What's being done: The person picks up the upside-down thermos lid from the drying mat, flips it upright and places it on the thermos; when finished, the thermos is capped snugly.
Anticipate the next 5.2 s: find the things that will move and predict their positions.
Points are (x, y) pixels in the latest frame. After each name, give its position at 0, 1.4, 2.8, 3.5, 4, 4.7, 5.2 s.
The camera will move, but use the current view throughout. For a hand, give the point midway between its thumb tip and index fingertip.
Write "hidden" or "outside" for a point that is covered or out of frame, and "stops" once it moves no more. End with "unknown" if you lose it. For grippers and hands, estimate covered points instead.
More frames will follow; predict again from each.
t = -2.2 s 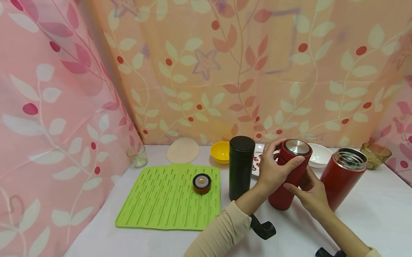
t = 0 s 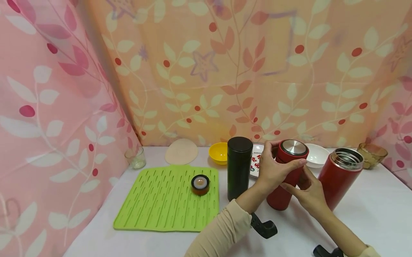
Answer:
red thermos lid with steel top: (200, 184) (200, 184) (201, 184) (200, 173) (214, 172) (256, 183) (257, 183)
left hand: (295, 150) (285, 150) (198, 183) (199, 174) (213, 174) (252, 183) (247, 183)
right hand: (288, 172) (288, 172) (289, 173) (291, 171) (306, 169) (267, 182) (266, 179)

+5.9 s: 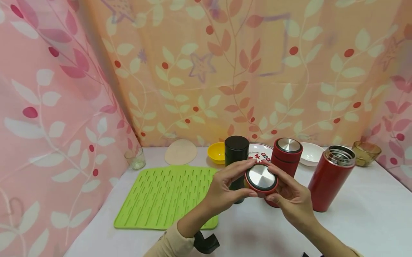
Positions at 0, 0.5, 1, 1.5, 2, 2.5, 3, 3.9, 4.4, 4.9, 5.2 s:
red thermos lid with steel top: (261, 179) (266, 175) (282, 157) (337, 145) (352, 149) (344, 149) (341, 152) stops
left hand: (255, 178) (261, 173) (277, 155) (333, 142) (350, 144) (346, 145) (342, 146) (344, 150) (340, 149) (338, 149) (343, 150)
right hand: (268, 181) (294, 176) (357, 166) (338, 174) stops

